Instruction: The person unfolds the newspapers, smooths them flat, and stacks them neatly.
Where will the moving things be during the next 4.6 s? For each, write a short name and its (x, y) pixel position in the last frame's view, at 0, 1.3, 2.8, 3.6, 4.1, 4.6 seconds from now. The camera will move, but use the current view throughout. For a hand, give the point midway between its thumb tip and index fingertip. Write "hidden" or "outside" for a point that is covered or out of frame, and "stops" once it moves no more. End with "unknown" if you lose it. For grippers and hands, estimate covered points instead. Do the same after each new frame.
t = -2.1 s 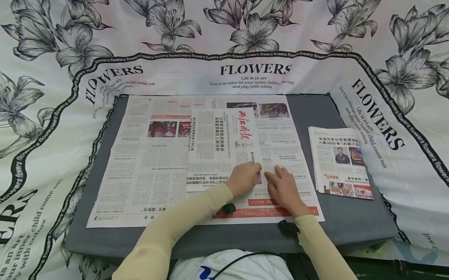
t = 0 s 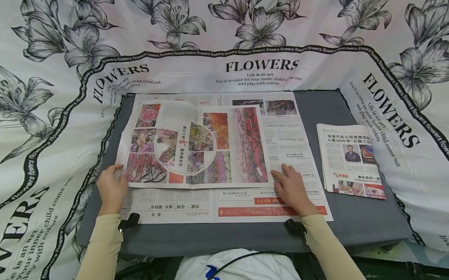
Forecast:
newspaper with colorful flower photos: (196, 145) (192, 148) (205, 147) (222, 146) (230, 149) (233, 151)
left hand: (126, 170) (209, 179) (209, 172) (215, 168) stops
right hand: (276, 175) (244, 148) (242, 179) (240, 191) (241, 168) (239, 157)

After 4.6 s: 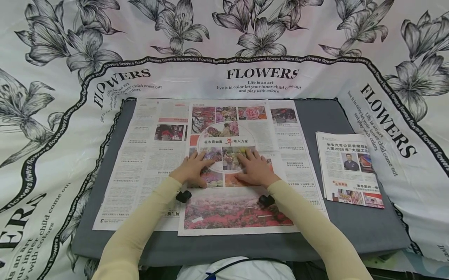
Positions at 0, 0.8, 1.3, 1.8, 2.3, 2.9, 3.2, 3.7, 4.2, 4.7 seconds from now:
left hand: (215, 172) (214, 170) (213, 168) (185, 158) (183, 162) (191, 178) (191, 178) (188, 178) stops

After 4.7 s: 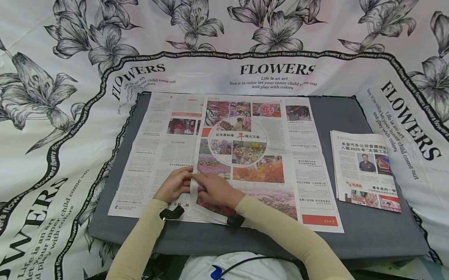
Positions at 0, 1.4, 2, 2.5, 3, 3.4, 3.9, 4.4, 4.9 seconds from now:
newspaper with colorful flower photos: (243, 153) (251, 156) (275, 156) (265, 156) (246, 154) (238, 154) (233, 155) (231, 155) (227, 155)
left hand: (197, 170) (201, 174) (196, 172) (173, 172) (152, 173) (142, 172) (135, 174) (131, 177) (127, 178)
right hand: (198, 182) (258, 142) (351, 128) (383, 146) (360, 167) (341, 182) (332, 184) (332, 188) (329, 194)

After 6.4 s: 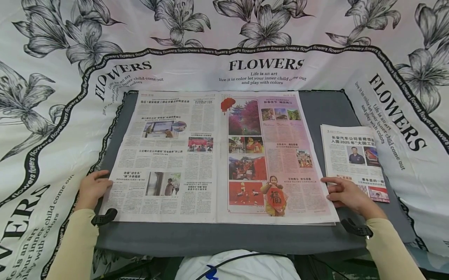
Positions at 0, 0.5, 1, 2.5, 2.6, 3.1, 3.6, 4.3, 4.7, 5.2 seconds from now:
left hand: (114, 177) (115, 177) (115, 177) (224, 145) (224, 145) (220, 147) (182, 145) (170, 145) unknown
right hand: (326, 187) (325, 188) (325, 189) (233, 145) (229, 146) (228, 150) (268, 146) (283, 146) (278, 147) (279, 148)

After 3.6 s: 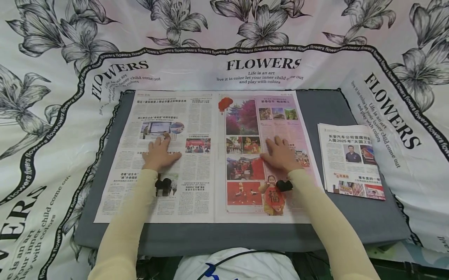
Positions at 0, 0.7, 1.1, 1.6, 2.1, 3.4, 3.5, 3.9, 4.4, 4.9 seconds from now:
left hand: (180, 145) (167, 145) unknown
right hand: (266, 146) (281, 146) (276, 147) (276, 148) (289, 147) (256, 151) (268, 151) (292, 150) (344, 156) (378, 175)

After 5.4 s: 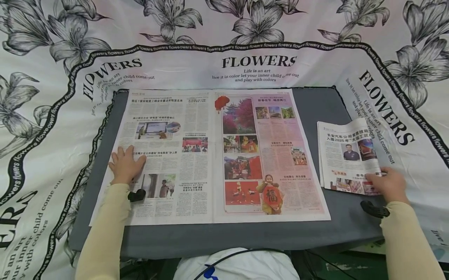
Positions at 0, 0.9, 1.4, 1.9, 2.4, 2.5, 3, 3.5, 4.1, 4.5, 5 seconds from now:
folded newspaper with man's portrait: (348, 156) (352, 142) (326, 118) (270, 110) (228, 137) (226, 140) (219, 147) stops
right hand: (376, 174) (375, 158) (348, 136) (293, 127) (248, 148) (245, 150) (238, 155) (252, 158) (234, 162) (212, 174) (211, 173)

